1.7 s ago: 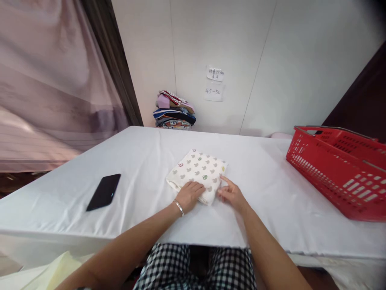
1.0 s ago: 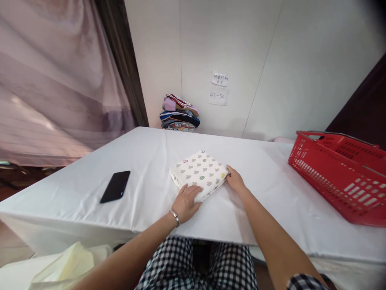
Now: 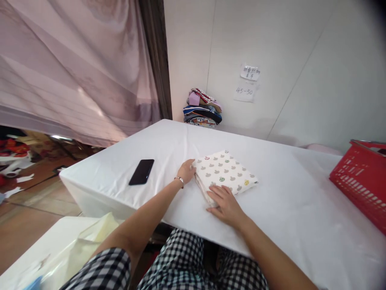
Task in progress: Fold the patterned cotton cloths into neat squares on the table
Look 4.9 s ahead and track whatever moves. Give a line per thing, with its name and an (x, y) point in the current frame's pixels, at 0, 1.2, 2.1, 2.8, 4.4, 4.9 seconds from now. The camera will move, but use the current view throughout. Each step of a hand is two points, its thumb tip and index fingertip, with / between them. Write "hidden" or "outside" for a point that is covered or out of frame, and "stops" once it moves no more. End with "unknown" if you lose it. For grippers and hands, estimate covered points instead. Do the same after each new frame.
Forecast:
folded white patterned cloth: (224, 174) (235, 181) (232, 180) (232, 183) (229, 185) (233, 184)
left hand: (194, 168)/(196, 160) (211, 199)/(214, 198) (218, 169)/(216, 172) (217, 170)/(214, 173) (215, 172)/(212, 171) (215, 171)/(212, 171)
right hand: (211, 204)/(208, 189) (274, 202)/(262, 194) (246, 181)/(244, 178) (247, 173)/(253, 178) (226, 164)/(228, 158) (255, 185)/(259, 179)

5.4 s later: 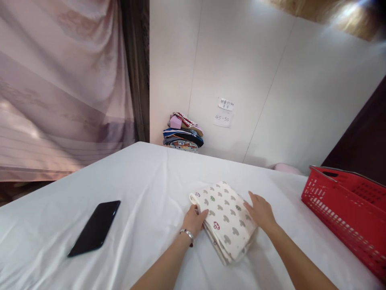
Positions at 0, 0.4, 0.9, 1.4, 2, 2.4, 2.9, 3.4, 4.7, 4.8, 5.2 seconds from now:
folded white patterned cloth: (224, 217) (225, 213) (225, 214) (226, 232) (233, 235) (249, 245) (227, 228) (225, 225) (229, 226) stops
left hand: (208, 210)/(202, 209) (207, 210)/(201, 209) (206, 208)/(201, 206) (208, 226)/(208, 231) (190, 244)/(204, 224) (202, 233)/(209, 212) (203, 192)/(195, 185) (209, 216)/(205, 202) (220, 238)/(219, 222) (220, 239)/(219, 224) (238, 254)/(236, 237)
right hand: (244, 204)/(246, 194) (213, 227)/(212, 213) (221, 246)/(209, 222) (235, 265)/(222, 238) (250, 270)/(233, 242) (289, 261)/(268, 229) (252, 193)/(250, 188) (232, 220)/(231, 209) (256, 232)/(256, 221) (257, 233)/(256, 221) (254, 228)/(255, 212)

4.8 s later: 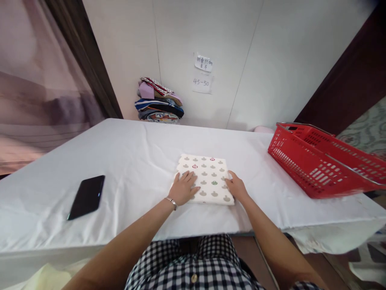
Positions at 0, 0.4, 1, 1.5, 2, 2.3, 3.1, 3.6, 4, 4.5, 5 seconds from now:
left hand: (198, 188)/(198, 178) (211, 194)/(211, 185) (230, 177)/(223, 174) (227, 174)/(223, 173) (227, 174)/(225, 177) (225, 177)/(227, 177) (227, 181)/(229, 173) (238, 192)/(230, 177) (248, 229)/(242, 210) (201, 189)/(197, 178) (188, 180)/(182, 170)
right hand: (227, 180)/(228, 172) (225, 177)/(227, 166) (229, 170)/(228, 166) (227, 168)/(224, 169) (226, 166)/(223, 167) (229, 175)/(225, 173) (219, 164)/(220, 166) (221, 161)/(223, 161) (216, 167)/(215, 162) (204, 186)/(204, 176) (201, 184)/(203, 175)

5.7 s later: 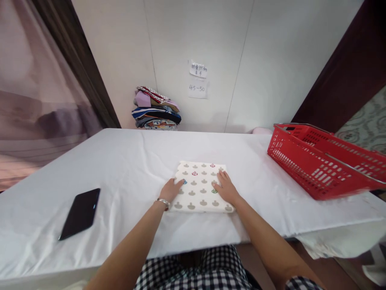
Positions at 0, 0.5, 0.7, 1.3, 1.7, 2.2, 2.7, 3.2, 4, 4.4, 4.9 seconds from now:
folded white patterned cloth: (201, 185) (192, 187) (191, 187) (194, 191) (195, 186) (194, 178) stops
left hand: (183, 180)/(178, 180) (173, 175)/(169, 177) (175, 184)/(167, 181) (173, 177)/(163, 173) (179, 185)/(173, 182) (177, 184)/(169, 180) (178, 198)/(179, 192) (179, 200)/(181, 199) (191, 198)/(188, 193) (191, 202)/(188, 199) (193, 191)/(192, 183)
right hand: (214, 183)/(218, 173) (208, 181)/(208, 174) (209, 174)/(207, 168) (215, 190)/(214, 185) (208, 178)/(208, 176) (208, 184)/(206, 174) (201, 198)/(198, 195) (206, 199)/(203, 198) (207, 200)/(202, 201) (205, 204)/(201, 201) (204, 201)/(202, 204)

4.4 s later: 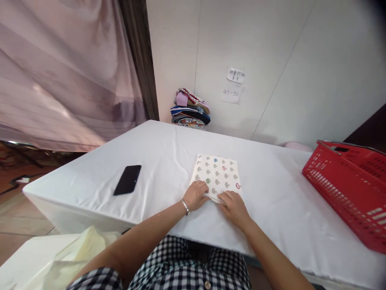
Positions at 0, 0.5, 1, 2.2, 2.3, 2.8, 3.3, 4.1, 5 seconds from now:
folded white patterned cloth: (217, 176) (216, 177) (216, 179) (216, 179) (216, 179) (216, 179) (217, 178) (209, 173) (208, 172)
left hand: (209, 197)/(207, 194) (212, 187)/(213, 180) (211, 186)/(212, 178) (211, 165)/(208, 158) (211, 165)/(208, 158) (210, 165)/(207, 158) (210, 165)/(207, 158) (189, 166)/(187, 157) (201, 204)/(204, 191)
right hand: (222, 203)/(218, 200) (222, 201)/(219, 202) (216, 179)/(219, 171) (223, 166)/(227, 162) (219, 163)/(223, 158) (221, 162)/(225, 158) (224, 177)/(228, 170) (212, 200)/(214, 186) (235, 177)/(235, 170)

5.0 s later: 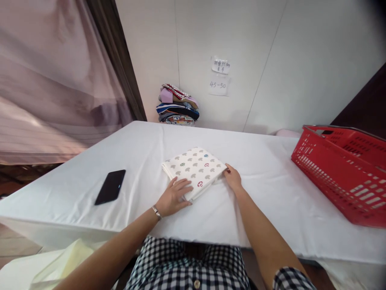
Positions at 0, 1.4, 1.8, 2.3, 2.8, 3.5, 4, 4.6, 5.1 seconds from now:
folded white patterned cloth: (195, 170) (190, 172) (187, 173) (187, 173) (189, 173) (190, 171) (193, 170) (192, 176) (195, 176)
left hand: (190, 203)/(193, 189) (179, 186)/(176, 188) (180, 187)/(178, 189) (175, 179)/(175, 183) (174, 170)/(171, 172) (169, 168)/(170, 171) (169, 169)/(174, 163) (190, 193)/(191, 185) (186, 179)/(187, 176)
right hand: (225, 171)/(226, 164) (185, 186)/(184, 188) (182, 190)/(182, 190) (187, 194)/(181, 191) (186, 194)/(178, 191) (185, 200)/(179, 199) (185, 201)/(182, 202) (210, 200)/(202, 197) (198, 208)/(193, 194)

